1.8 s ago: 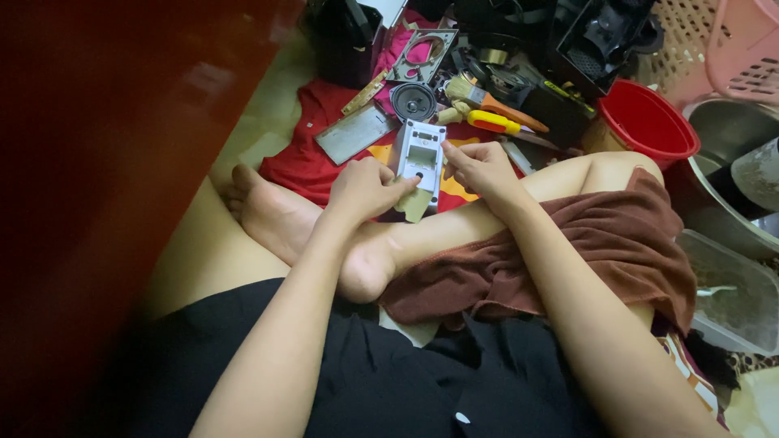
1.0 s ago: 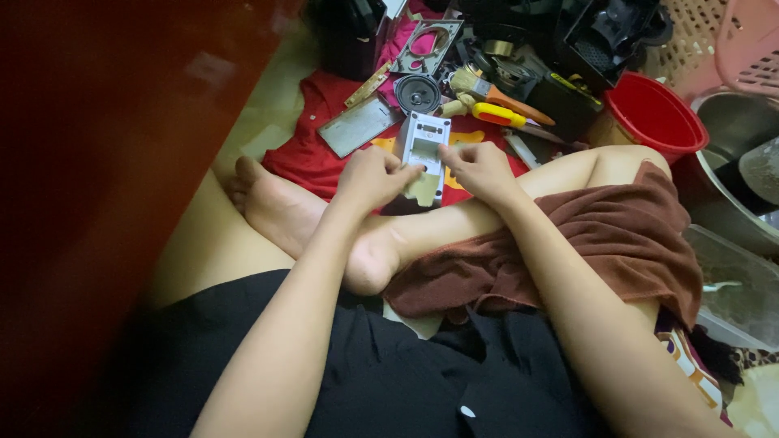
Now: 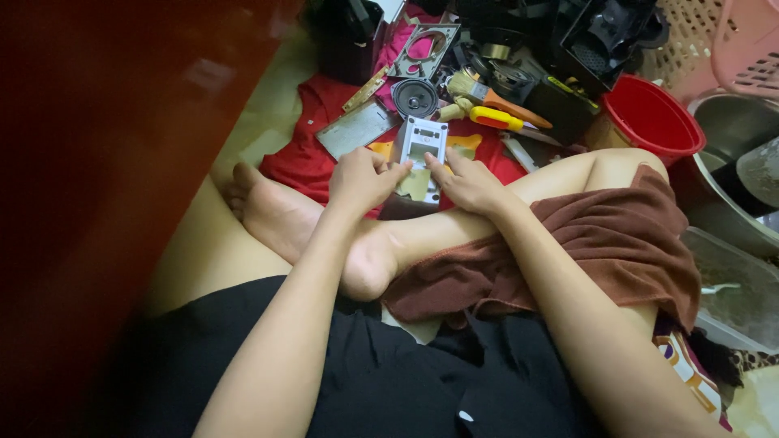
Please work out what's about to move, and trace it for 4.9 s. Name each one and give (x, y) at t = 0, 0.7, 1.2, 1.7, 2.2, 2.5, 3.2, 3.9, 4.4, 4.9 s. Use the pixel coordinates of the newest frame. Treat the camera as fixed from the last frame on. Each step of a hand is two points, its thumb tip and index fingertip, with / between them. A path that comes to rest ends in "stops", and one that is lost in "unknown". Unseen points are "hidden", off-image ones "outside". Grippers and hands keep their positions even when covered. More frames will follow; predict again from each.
piece of sandpaper: (414, 185) (417, 188) (415, 186) (419, 193) (421, 194) (420, 193) (419, 192) (422, 198) (422, 199) (420, 192)
left hand: (404, 165)/(384, 192) (408, 170)/(387, 191) (405, 167)/(385, 188) (412, 172)/(390, 187) (415, 170)/(394, 186) (413, 172)/(392, 185) (410, 174)/(391, 186) (410, 178)/(393, 189) (415, 182)/(396, 189) (413, 174)/(393, 186)

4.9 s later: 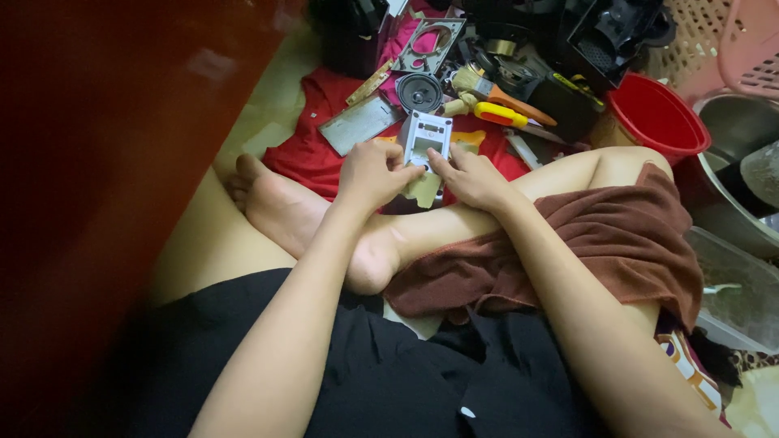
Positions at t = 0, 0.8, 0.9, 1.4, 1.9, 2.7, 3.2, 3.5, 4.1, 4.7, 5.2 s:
silver speaker housing: (425, 155) (424, 154) (425, 155) (424, 155) (424, 157) (423, 157) (424, 157) (416, 165) (417, 173) stops
piece of sandpaper: (424, 189) (426, 189) (422, 184) (425, 188) (421, 186) (422, 182) (416, 168) (410, 154) (417, 131) (407, 139) (422, 144)
left hand: (416, 171)/(396, 182) (418, 172)/(397, 183) (413, 167)/(395, 181) (416, 176)/(396, 185) (414, 172)/(394, 181) (413, 168)/(393, 180) (406, 159)/(384, 174) (401, 144)/(380, 158) (407, 122)/(387, 137) (403, 127)/(388, 140) (416, 130)/(399, 142)
right hand: (430, 153)/(443, 166) (426, 153)/(446, 156) (425, 154)/(447, 155) (427, 155)/(443, 162) (426, 154)/(445, 155) (430, 151)/(447, 152) (431, 157)/(441, 167) (423, 160)/(433, 174) (427, 171)/(437, 179) stops

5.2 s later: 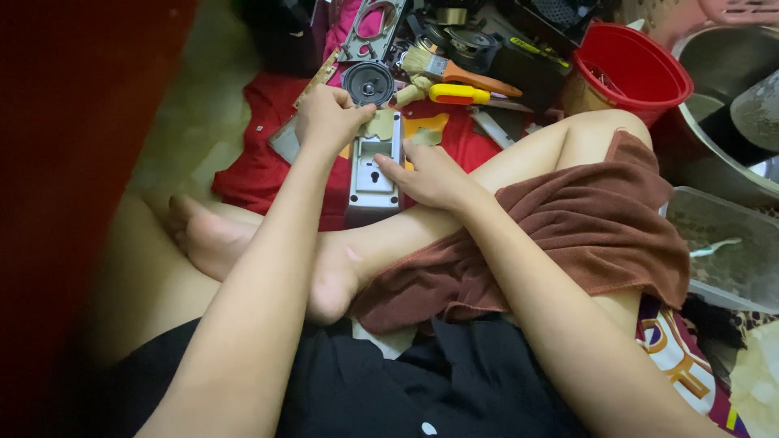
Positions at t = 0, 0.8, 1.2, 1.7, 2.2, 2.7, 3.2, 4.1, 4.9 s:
silver speaker housing: (375, 162) (374, 162) (373, 162) (365, 158) (360, 158) (360, 162) stops
piece of sandpaper: (379, 124) (372, 120) (370, 116) (342, 155) (358, 172) (362, 196) (372, 173) (363, 189) (367, 183)
left hand: (369, 109)/(352, 126) (363, 106)/(344, 122) (359, 105)/(340, 121) (323, 133)/(313, 160) (348, 144)/(334, 178) (327, 136)/(322, 172) (331, 159)/(320, 185) (332, 158)/(323, 192) (334, 158)/(325, 192)
right hand: (378, 156)/(400, 151) (379, 161)/(399, 167) (379, 160)/(400, 166) (407, 96)/(404, 134) (361, 174)/(377, 185) (374, 200)/(400, 203) (387, 174)/(410, 181) (378, 190)/(399, 196) (381, 183)/(405, 191)

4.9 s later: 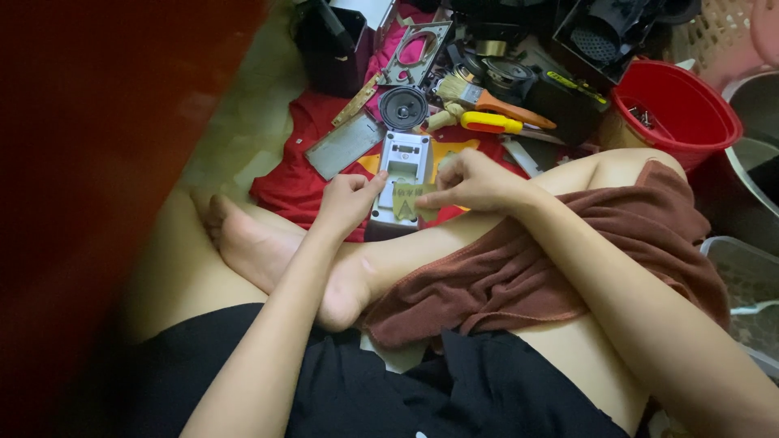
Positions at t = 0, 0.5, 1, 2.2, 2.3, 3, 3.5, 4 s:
piece of sandpaper: (411, 202) (411, 204) (413, 200) (414, 194) (411, 211) (409, 207) (422, 178) (417, 207)
right hand: (425, 203)/(447, 212) (423, 207)/(443, 216) (424, 203)/(443, 210) (427, 199)/(447, 206) (421, 214)/(443, 221) (426, 212)/(446, 218) (436, 182)/(456, 192) (433, 212)/(450, 216)

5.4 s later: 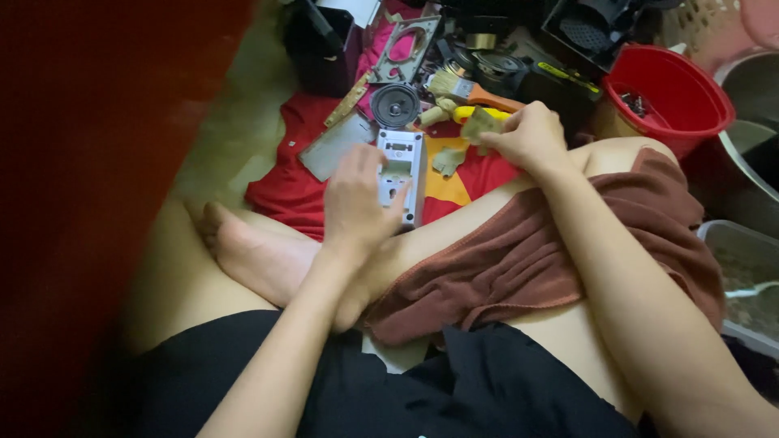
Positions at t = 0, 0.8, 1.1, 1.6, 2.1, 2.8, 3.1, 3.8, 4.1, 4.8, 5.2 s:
silver speaker housing: (399, 179) (399, 179) hidden hidden hidden hidden hidden hidden (410, 141) (414, 171) (401, 165)
piece of sandpaper: (481, 128) (499, 144) stops
brown towel: (536, 262) (430, 211) (415, 214) (416, 226) (414, 229) (418, 223) (415, 222) (409, 224) (403, 232) (526, 186) (488, 193)
left hand: (407, 184)/(383, 165) (319, 137)/(338, 149) (370, 167)/(347, 156) (402, 189)/(376, 172) (393, 180)/(382, 175) (411, 166)/(384, 156) (403, 170)/(388, 144) (390, 165)/(390, 131) (378, 178)/(387, 146) (447, 174)/(387, 164) (421, 173)/(363, 168)
right hand: (478, 143)/(492, 144) (514, 192)/(507, 176) (444, 161)/(449, 139) (395, 168)/(396, 126) (399, 159)/(398, 125) (399, 144)/(399, 122) (410, 138)/(414, 120) (406, 152)/(403, 154) (378, 212)/(397, 199) (486, 115)/(503, 127) (502, 115)/(501, 126)

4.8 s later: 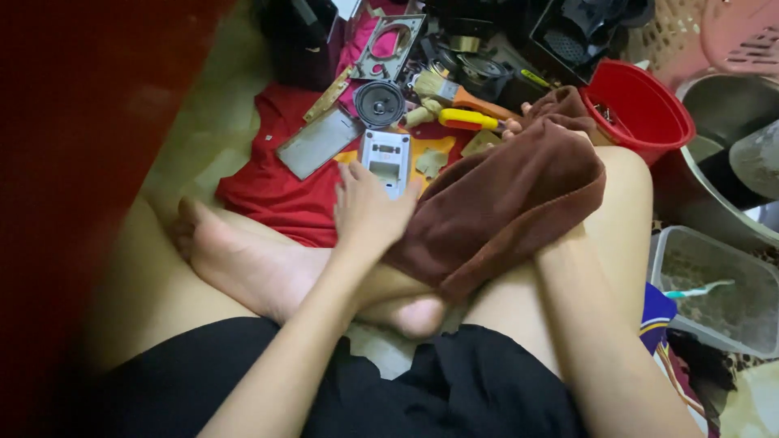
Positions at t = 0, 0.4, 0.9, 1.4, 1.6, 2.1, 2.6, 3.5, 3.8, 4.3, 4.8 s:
silver speaker housing: (383, 173) (369, 165) (350, 157) (370, 146) (379, 156) (380, 167) (382, 162) (372, 158) (372, 159) (372, 155) (357, 151)
brown towel: (505, 198) (463, 202) (404, 188) (455, 176) (447, 220) (452, 228) (446, 223) (427, 220) (428, 220) (434, 219) (420, 213)
left hand: (419, 179)/(353, 163) (391, 175)/(326, 166) (369, 181)/(332, 166) (333, 146)/(352, 150) (335, 146)/(354, 147) (339, 152)/(353, 154) (352, 153)/(359, 158) (343, 151)/(349, 156) (344, 151)/(352, 156) (343, 149)/(353, 153) (328, 146)/(336, 148)
right hand: (464, 121)/(479, 133) (478, 121)/(475, 131) (381, 107)/(406, 78) (423, 221)/(422, 206) (408, 124)/(404, 140) (407, 166)/(420, 160) (417, 156)/(442, 162) (388, 169)/(410, 155) (398, 166)/(416, 158) (410, 155)/(420, 151) (382, 173)/(398, 157)

